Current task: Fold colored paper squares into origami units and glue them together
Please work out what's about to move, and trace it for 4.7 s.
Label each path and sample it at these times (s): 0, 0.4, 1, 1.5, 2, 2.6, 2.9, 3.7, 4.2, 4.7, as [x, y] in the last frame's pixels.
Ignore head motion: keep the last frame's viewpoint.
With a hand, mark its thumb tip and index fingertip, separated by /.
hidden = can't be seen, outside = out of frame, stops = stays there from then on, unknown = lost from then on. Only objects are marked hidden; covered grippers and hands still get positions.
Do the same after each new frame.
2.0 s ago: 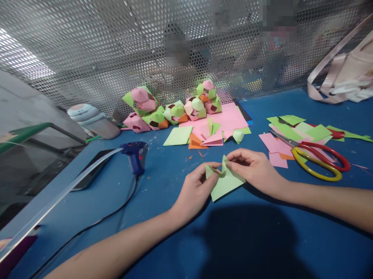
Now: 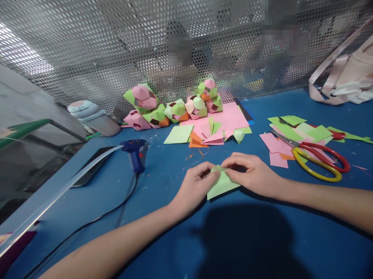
left hand: [220, 172]/[220, 177] [221, 173]/[218, 181] [215, 178]/[222, 175] [222, 173]/[223, 174] [221, 173]/[222, 175] [220, 176]/[223, 173] [219, 172]/[223, 170] [217, 175]/[225, 171] [221, 171]/[223, 173] [221, 172]/[220, 175]

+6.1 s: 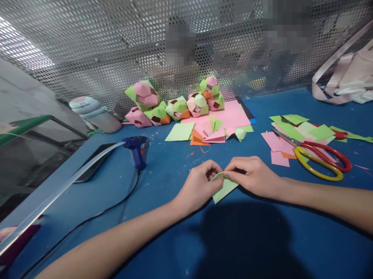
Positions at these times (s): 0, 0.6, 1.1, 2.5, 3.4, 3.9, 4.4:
light green folded paper: [223, 187] [224, 179] [224, 185] [224, 175] [223, 173] [225, 175] [226, 180]
left hand: [222, 178]/[221, 178] [222, 171]/[229, 171] [222, 173]/[223, 175] [219, 168]/[213, 170] [218, 168]/[213, 171] [219, 170]/[214, 173] [222, 170]/[215, 173]
right hand: [227, 173]/[227, 178] [231, 169]/[231, 175] [227, 172]/[224, 174] [228, 167]/[226, 168] [230, 162]/[223, 158] [238, 148]/[227, 158] [225, 169]/[223, 171]

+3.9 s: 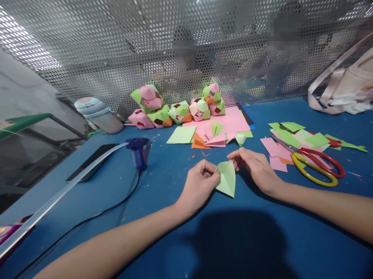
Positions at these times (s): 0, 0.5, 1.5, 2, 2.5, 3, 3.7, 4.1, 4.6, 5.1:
light green folded paper: [226, 178] [227, 183] [227, 184] [230, 186] [230, 192] [226, 179] [228, 188] [224, 179] [223, 175] [222, 170]
left hand: [220, 172]/[215, 176] [223, 173]/[216, 176] [224, 173]/[218, 176] [228, 175]/[220, 178] [226, 182]/[219, 183] [222, 172]/[219, 169] [223, 180]/[220, 173] [220, 174]/[221, 170] [220, 171]/[215, 172] [217, 170]/[213, 168]
right hand: [239, 152]/[228, 162] [225, 172]/[224, 174] [226, 172]/[222, 175] [227, 172]/[224, 177] [226, 177]/[223, 181] [226, 171]/[228, 179] [225, 175]/[223, 176] [225, 177]/[223, 170] [227, 168]/[228, 172] [227, 172]/[229, 168]

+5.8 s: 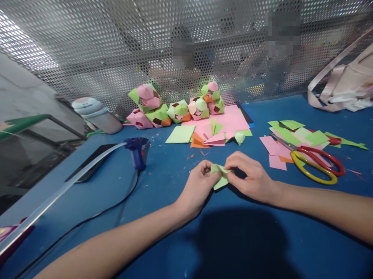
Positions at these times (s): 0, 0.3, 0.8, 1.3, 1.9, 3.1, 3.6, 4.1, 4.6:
left hand: [221, 174]/[215, 173] [222, 174]/[215, 173] [222, 171]/[219, 170] [223, 168]/[221, 171] [221, 168]/[225, 168] [220, 166]/[224, 167] [222, 167]/[226, 167] [223, 168]/[227, 169] [219, 164]/[220, 167]

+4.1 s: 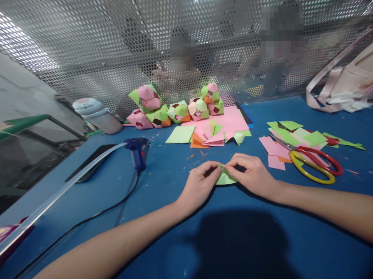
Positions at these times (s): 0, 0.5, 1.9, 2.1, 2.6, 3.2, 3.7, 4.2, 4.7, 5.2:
light green folded paper: [225, 177] [220, 172] [221, 172] [219, 170] [220, 171] [221, 172] [224, 175] stops
left hand: [222, 168]/[227, 169] [218, 164]/[220, 167] [221, 169]/[219, 167] [221, 169]/[219, 166] [221, 170]/[220, 167] [219, 170]/[219, 168] [223, 172]/[222, 171] [222, 175]/[223, 174] stops
right hand: [228, 166]/[227, 173] [227, 168]/[224, 169] [229, 167]/[220, 164] [228, 165]/[222, 165] [229, 166]/[224, 163] [228, 176]/[229, 175] [225, 165]/[223, 169] [224, 169]/[223, 170] stops

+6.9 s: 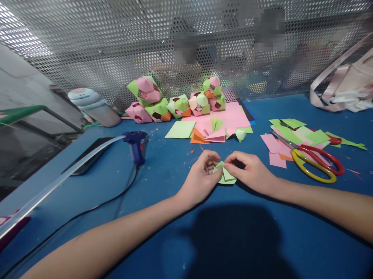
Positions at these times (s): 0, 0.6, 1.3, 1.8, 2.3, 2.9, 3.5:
left hand: [223, 170]/[220, 162] [227, 169]/[223, 165] [221, 168]/[220, 168] [220, 165]/[219, 165] [219, 160]/[223, 157] [222, 165]/[225, 163] [222, 161]/[226, 160]

